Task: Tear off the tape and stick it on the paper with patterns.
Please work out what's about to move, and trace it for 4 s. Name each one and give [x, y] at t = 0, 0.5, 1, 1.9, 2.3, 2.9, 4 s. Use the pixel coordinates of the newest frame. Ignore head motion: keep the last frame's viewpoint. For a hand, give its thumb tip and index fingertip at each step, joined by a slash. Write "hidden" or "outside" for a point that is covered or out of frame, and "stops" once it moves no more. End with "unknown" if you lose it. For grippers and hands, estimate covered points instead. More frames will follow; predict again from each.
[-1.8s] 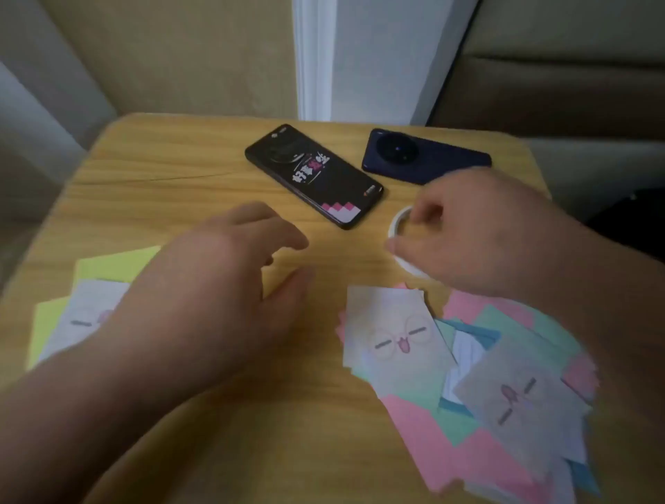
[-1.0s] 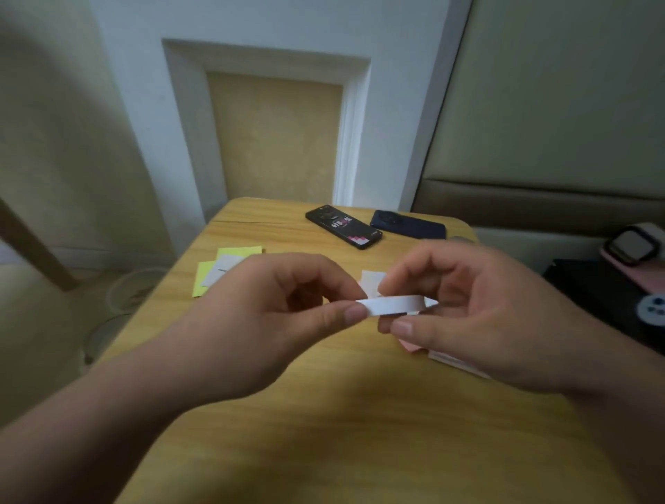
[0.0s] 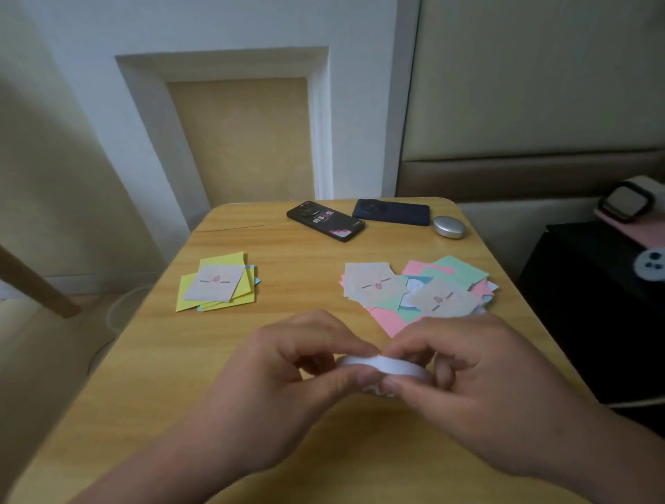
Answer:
white double-sided tape roll: [382, 372] [372, 359] [361, 347] [365, 324] [365, 326] [364, 325] [343, 342]

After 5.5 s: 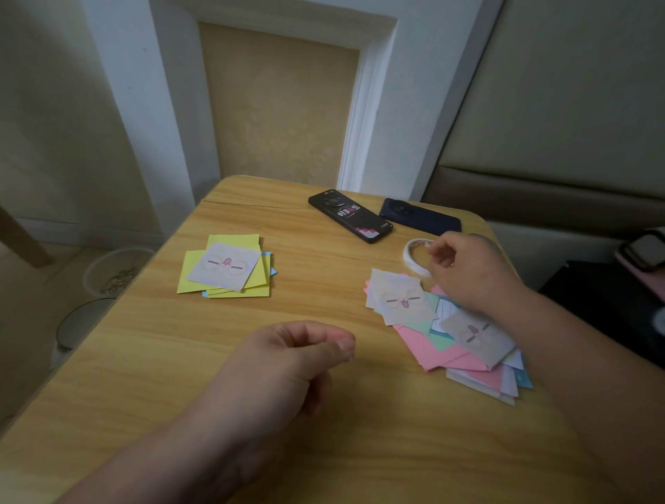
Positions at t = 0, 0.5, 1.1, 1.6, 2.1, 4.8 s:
white double-sided tape roll: [424, 258] [391, 376] [407, 422] stops
small piece of tape: hidden [319, 314] [401, 349] [372, 363] [369, 364] [396, 358]
left hand: [362, 351]/[359, 354] [295, 287]/[326, 308] [319, 297]/[402, 342] [392, 384]/[391, 366] [392, 374]/[383, 370] unknown
right hand: [433, 262]/[430, 251] [391, 410]/[392, 400] [398, 364]/[409, 351] [396, 379]/[399, 364] [399, 372]/[397, 360] [400, 362]/[401, 373]

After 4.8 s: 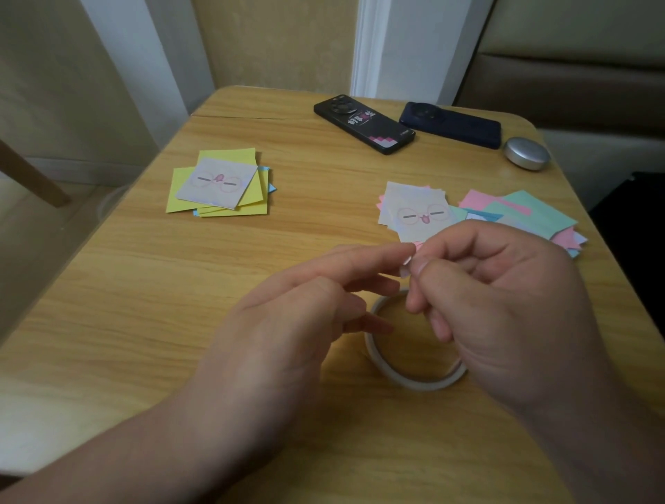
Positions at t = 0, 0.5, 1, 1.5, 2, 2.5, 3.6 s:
right hand: [410, 271]/[412, 282] [409, 260]/[411, 255] [409, 262]/[416, 261] [419, 263]/[420, 263] [415, 265]/[423, 266] [416, 275]/[416, 286] [373, 291]/[389, 312]

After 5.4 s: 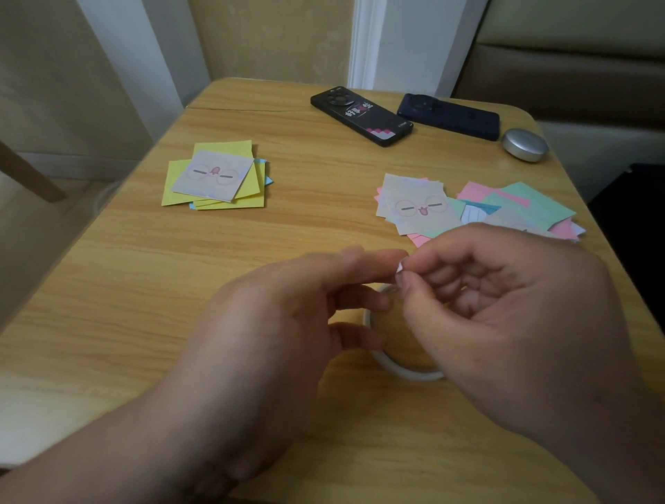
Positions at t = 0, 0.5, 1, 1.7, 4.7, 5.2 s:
small piece of tape: [400, 268] [406, 270] [412, 272] [389, 305] [430, 273] [434, 272]

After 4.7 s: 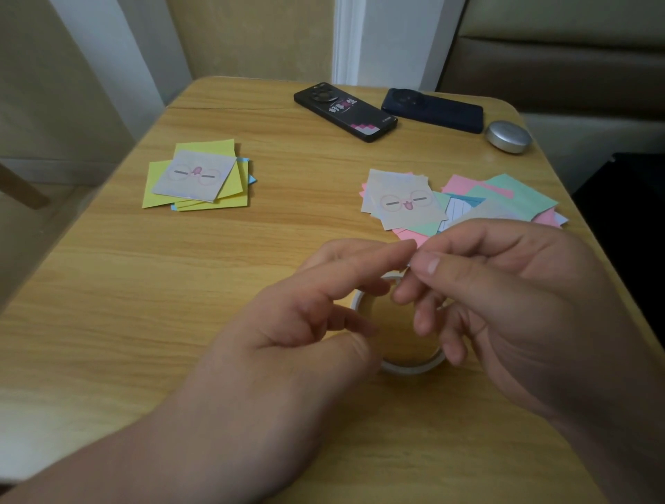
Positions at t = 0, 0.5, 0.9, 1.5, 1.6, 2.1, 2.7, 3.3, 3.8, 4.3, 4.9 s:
small piece of tape: [408, 267] [412, 266] [412, 267] [389, 278] [386, 279] [381, 278] [342, 240] [314, 221] hidden hidden [303, 218]
white tape backing scrap: hidden hidden hidden hidden hidden [384, 281] [448, 218] [378, 141] [410, 139] [300, 251] [300, 251]
left hand: [368, 359]/[437, 258] [385, 362]/[430, 261] unknown
right hand: [417, 268]/[405, 278] [417, 271]/[407, 282] [421, 279]/[408, 288] [383, 300]/[378, 307] [380, 300]/[377, 307] [391, 304]/[379, 308] [452, 236]/[453, 240] [391, 146]/[391, 149] [429, 133]/[418, 130] [330, 221]/[323, 209] [385, 213]/[434, 189]

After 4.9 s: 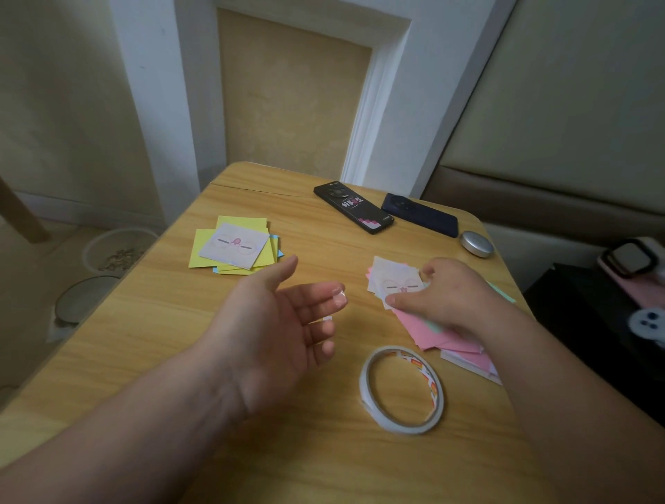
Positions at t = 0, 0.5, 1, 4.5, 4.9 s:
paper square with cartoon face: [403, 287] [401, 285] [407, 282] [441, 368] hidden
left hand: [307, 259]/[349, 291] [316, 264]/[341, 291] [341, 307]/[345, 301] [380, 369]/[386, 346] unknown
right hand: [388, 295]/[424, 280] [388, 295]/[413, 261] [415, 282]/[416, 283] unknown

